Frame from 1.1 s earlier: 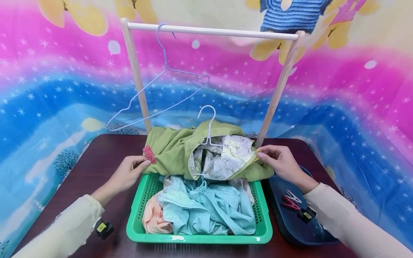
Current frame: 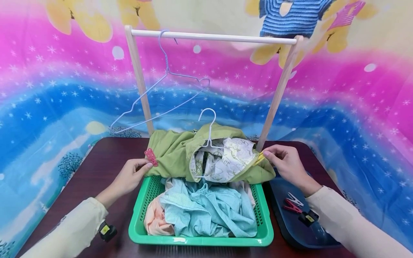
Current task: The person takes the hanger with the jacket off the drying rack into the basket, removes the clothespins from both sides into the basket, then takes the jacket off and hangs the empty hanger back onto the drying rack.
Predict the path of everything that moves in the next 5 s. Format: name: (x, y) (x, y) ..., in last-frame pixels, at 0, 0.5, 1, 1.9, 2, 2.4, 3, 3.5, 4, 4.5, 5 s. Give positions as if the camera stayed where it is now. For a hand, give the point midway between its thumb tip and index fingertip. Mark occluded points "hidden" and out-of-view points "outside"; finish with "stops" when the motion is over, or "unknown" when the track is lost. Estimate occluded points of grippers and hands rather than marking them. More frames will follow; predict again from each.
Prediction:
yellow clothespin: (260, 158) (267, 158) (277, 160) (286, 165) (287, 166) (287, 169) (282, 175) (281, 179) (282, 184) stops
right hand: (266, 153) (275, 153) (286, 155) (293, 160) (294, 161) (292, 167) (286, 175) (285, 180) (289, 185) stops

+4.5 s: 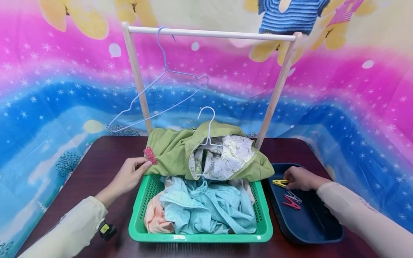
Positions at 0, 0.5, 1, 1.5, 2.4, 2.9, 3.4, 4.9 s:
white wire hanger: (209, 143) (209, 143) (209, 143) (209, 143) (208, 143) (208, 143) (208, 143) (209, 133)
right hand: (288, 187) (287, 186) (285, 186) (283, 182) (274, 160) (260, 154) (249, 150) (204, 147)

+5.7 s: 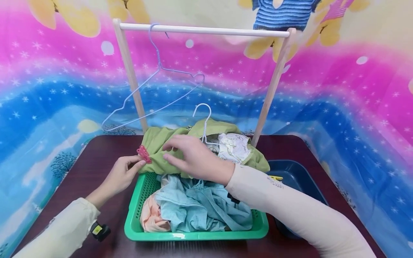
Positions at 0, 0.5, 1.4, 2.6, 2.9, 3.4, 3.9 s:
red clothespin: (144, 154) (144, 154) (142, 152) (145, 154) (145, 156) (150, 159) (157, 155)
right hand: (164, 154) (148, 154) (141, 156) (142, 151) (142, 151) (147, 156) (154, 154)

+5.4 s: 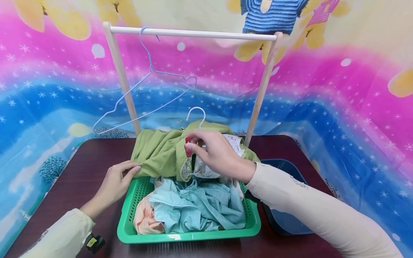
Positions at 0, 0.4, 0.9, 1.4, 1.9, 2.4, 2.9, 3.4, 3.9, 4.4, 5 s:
red clothespin: (189, 148) (203, 148) (218, 148) (231, 148) (242, 146) (251, 147) (260, 149) (267, 156) (268, 164) (269, 178) (269, 187)
green jacket with patterned lining: (181, 152) (190, 152) stops
white wire hanger: (200, 127) (199, 137) (200, 144) stops
right hand: (187, 145) (202, 145) (218, 145) (233, 144) (244, 143) (254, 144) (263, 147) (270, 153) (270, 162) (270, 175) (269, 188)

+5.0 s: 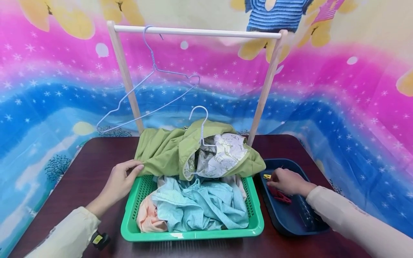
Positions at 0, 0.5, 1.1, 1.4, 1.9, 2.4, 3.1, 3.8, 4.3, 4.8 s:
white wire hanger: (203, 143) (203, 143) (203, 143) (203, 143) (203, 143) (203, 143) (203, 138) (194, 128) (192, 128) (188, 125)
left hand: (145, 166) (145, 166) (145, 166) (145, 166) (145, 166) (147, 166) (145, 157) (136, 151) (134, 151) (133, 151)
right hand: (273, 188) (272, 191) (272, 191) (273, 181) (274, 164) (257, 158) (223, 146) (242, 141) (249, 148) (249, 140)

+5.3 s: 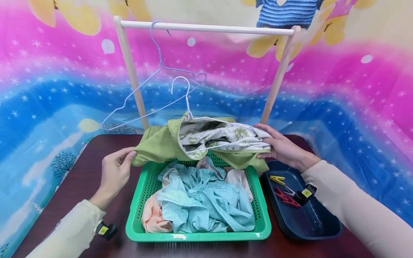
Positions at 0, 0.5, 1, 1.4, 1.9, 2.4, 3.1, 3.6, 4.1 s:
green jacket with patterned lining: (200, 142) (201, 141) (198, 141) (198, 143) (201, 150) stops
white wire hanger: (190, 119) (188, 117) (186, 113) (185, 112) (195, 123) (196, 126) (197, 127) (200, 129) (204, 125)
left hand: (138, 151) (138, 151) (138, 149) (138, 149) (141, 152) (141, 154) (141, 154) (142, 153) (151, 142)
right hand: (260, 132) (261, 137) (243, 157) (228, 171) (225, 187) (228, 181) (243, 140) (243, 144) (246, 144)

